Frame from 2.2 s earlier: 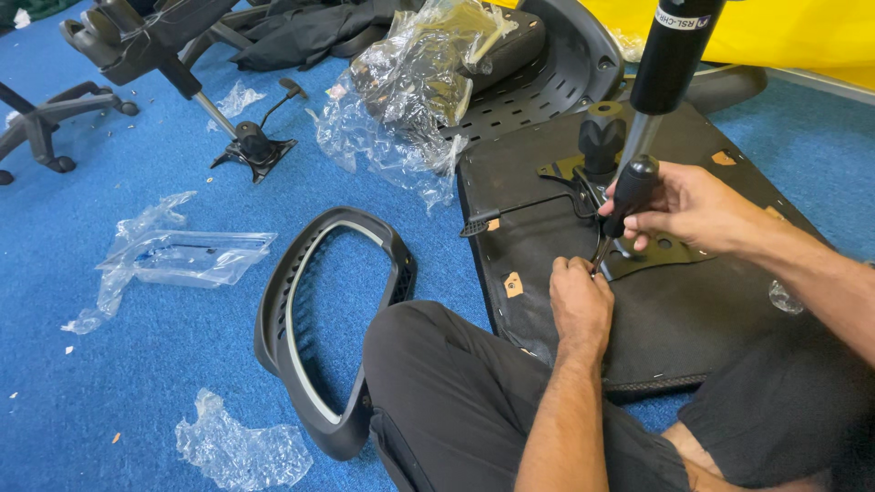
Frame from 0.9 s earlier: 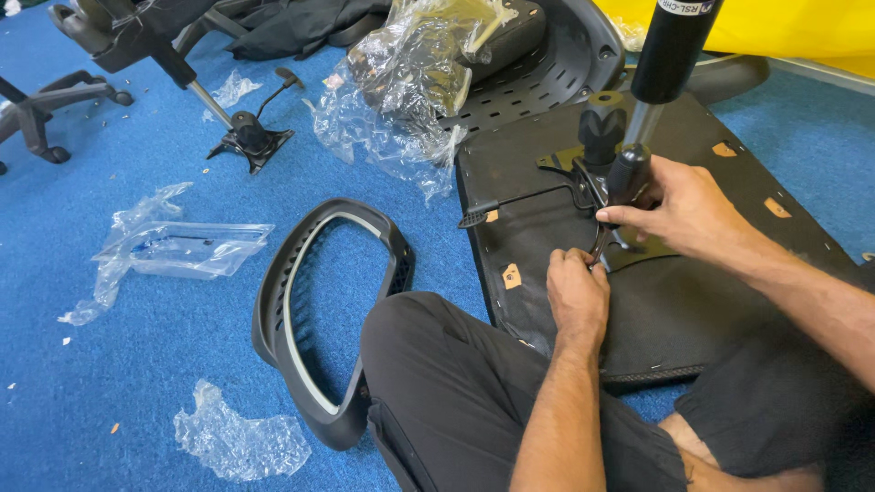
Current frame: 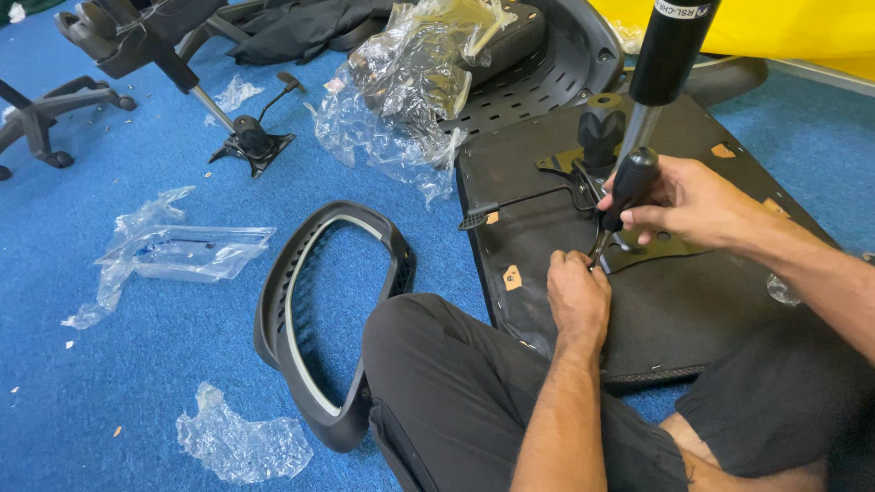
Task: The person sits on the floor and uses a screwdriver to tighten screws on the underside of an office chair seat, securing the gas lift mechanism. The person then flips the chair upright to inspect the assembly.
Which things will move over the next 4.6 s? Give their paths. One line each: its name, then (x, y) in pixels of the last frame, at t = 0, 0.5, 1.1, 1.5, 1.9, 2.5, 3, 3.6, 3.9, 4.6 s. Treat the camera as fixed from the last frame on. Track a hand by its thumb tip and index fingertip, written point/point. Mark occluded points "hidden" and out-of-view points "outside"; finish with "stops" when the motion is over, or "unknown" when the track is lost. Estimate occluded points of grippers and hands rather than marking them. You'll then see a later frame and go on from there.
black-handled screwdriver: (621, 202) (629, 206) (639, 189) (632, 198) (627, 201) (619, 203) (617, 201) stops
right hand: (622, 218)/(610, 187) (615, 223)/(618, 194) (643, 193)/(636, 166) (638, 206)/(623, 179) (635, 210)/(619, 182) (627, 217)/(615, 183) (611, 219)/(611, 185) (603, 218)/(615, 186) (621, 208)/(607, 186) (604, 218)/(605, 193)

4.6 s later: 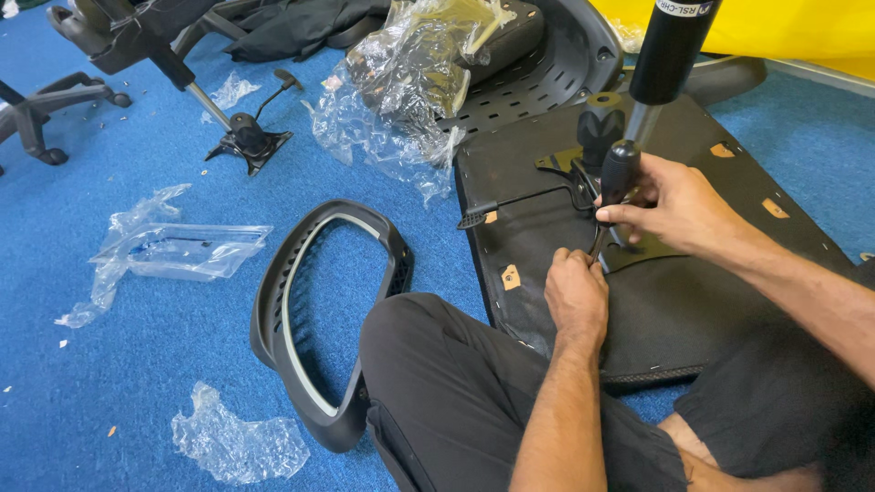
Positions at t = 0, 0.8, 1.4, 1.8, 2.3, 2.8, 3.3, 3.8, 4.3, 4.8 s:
left hand: (599, 264)/(592, 265) (594, 267)/(589, 263) (600, 267)/(586, 263) (596, 267)/(588, 268) (583, 271)/(581, 261) (597, 261)/(586, 260) stops
right hand: (603, 217)/(605, 191) (611, 214)/(593, 192) (614, 209)/(608, 193) (613, 212)/(605, 185) (623, 208)/(607, 190) (602, 218)/(610, 194) (607, 221)/(596, 191) (604, 218)/(601, 192) (614, 222)/(601, 194) (606, 227)/(608, 192)

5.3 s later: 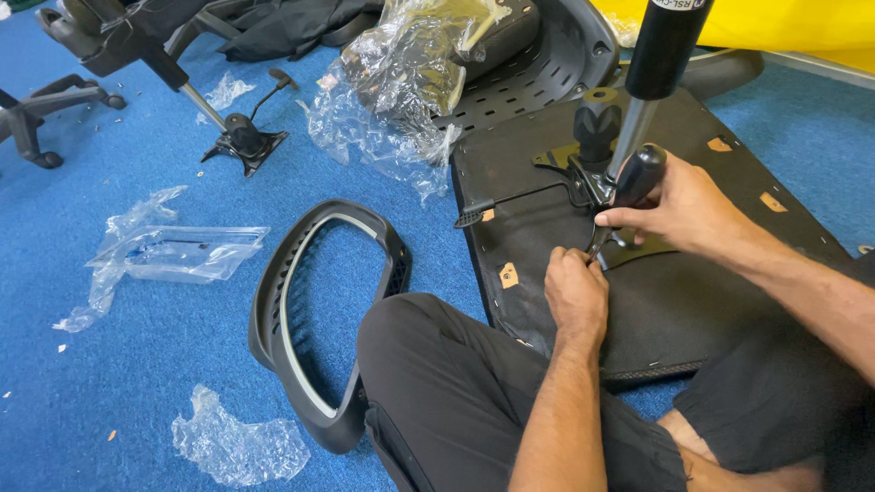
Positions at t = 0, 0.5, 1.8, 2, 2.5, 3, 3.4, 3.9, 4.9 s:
black-handled screwdriver: (625, 200) (613, 196) (610, 196) (606, 197) (599, 200) (608, 197) (608, 192) (609, 192) (620, 203)
right hand: (605, 221)/(617, 183) (607, 217)/(610, 189) (616, 206)/(602, 183) (613, 206)/(598, 182) (601, 217)/(592, 183) (618, 207)/(593, 188) (612, 203)/(592, 179) (614, 202)/(595, 183) (596, 223)/(617, 187)

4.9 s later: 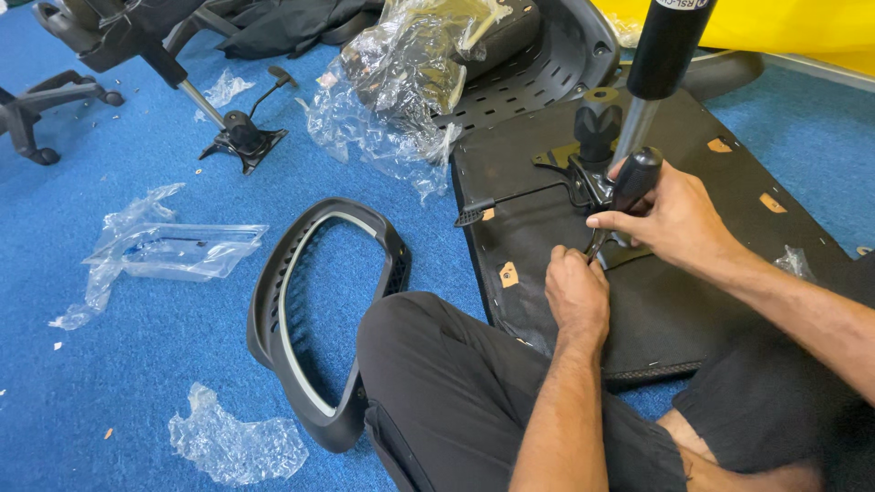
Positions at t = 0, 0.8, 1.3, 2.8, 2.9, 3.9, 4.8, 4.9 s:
right hand: (598, 222)/(619, 186) (596, 216)/(603, 183) (614, 209)/(599, 187) (605, 213)/(602, 191) (598, 217)/(601, 187) (617, 211)/(611, 190) stops

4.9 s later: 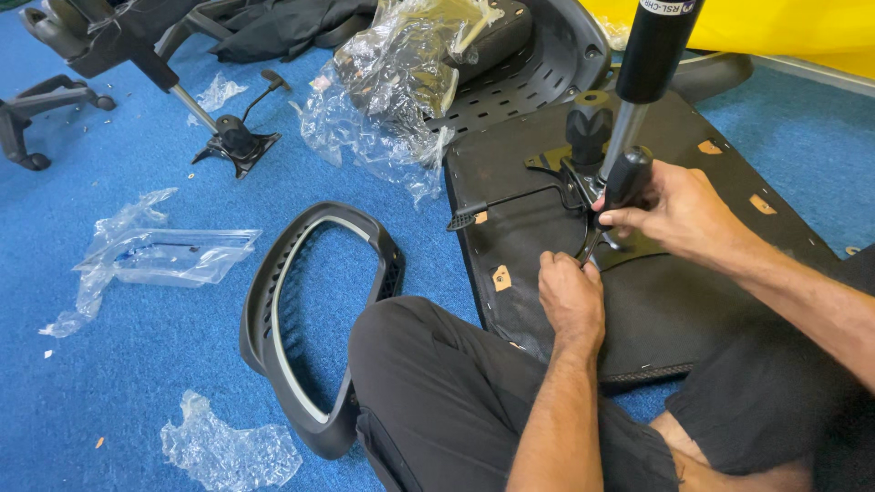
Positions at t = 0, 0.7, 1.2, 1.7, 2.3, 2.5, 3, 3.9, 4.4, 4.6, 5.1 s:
black-handled screwdriver: (615, 201) (625, 202) (606, 194) (596, 193) (600, 204) (600, 205) (600, 207) (610, 199) stops
left hand: (590, 263)/(578, 268) (586, 271)/(575, 263) (589, 261)/(581, 264) (589, 270)/(569, 252) (590, 262)/(580, 264) (591, 264)/(580, 265) (574, 254)/(561, 236) (635, 176)/(611, 149) (639, 138)/(621, 150) (623, 137)/(619, 164) (616, 147)/(625, 180)
right hand: (606, 218)/(603, 198) (603, 215)/(619, 202) (599, 214)/(597, 174) (591, 202)/(594, 171) (586, 223)/(598, 188) (599, 228)/(582, 209) (600, 229)/(587, 214) (603, 224)/(611, 205) (615, 222)/(609, 211) (621, 223)/(613, 211) (611, 229)/(611, 210)

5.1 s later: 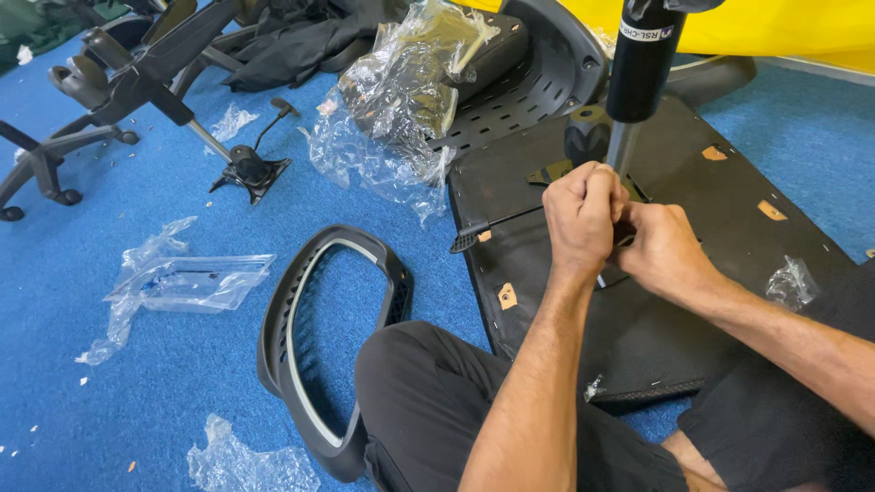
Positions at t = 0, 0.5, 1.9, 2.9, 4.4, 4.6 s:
black-handled screwdriver: (602, 220) (600, 225) (626, 215) (790, 230) (694, 226) (690, 219)
left hand: (604, 168)/(616, 200) (618, 166)/(619, 192) (611, 179)/(608, 181) (590, 269)/(576, 266) (594, 240)/(581, 240) (592, 238)/(583, 239)
right hand: (610, 245)/(609, 226) (618, 235)/(606, 217) (616, 232)/(627, 226) (769, 220)/(771, 223) (672, 231)/(691, 225) (659, 225)/(691, 223)

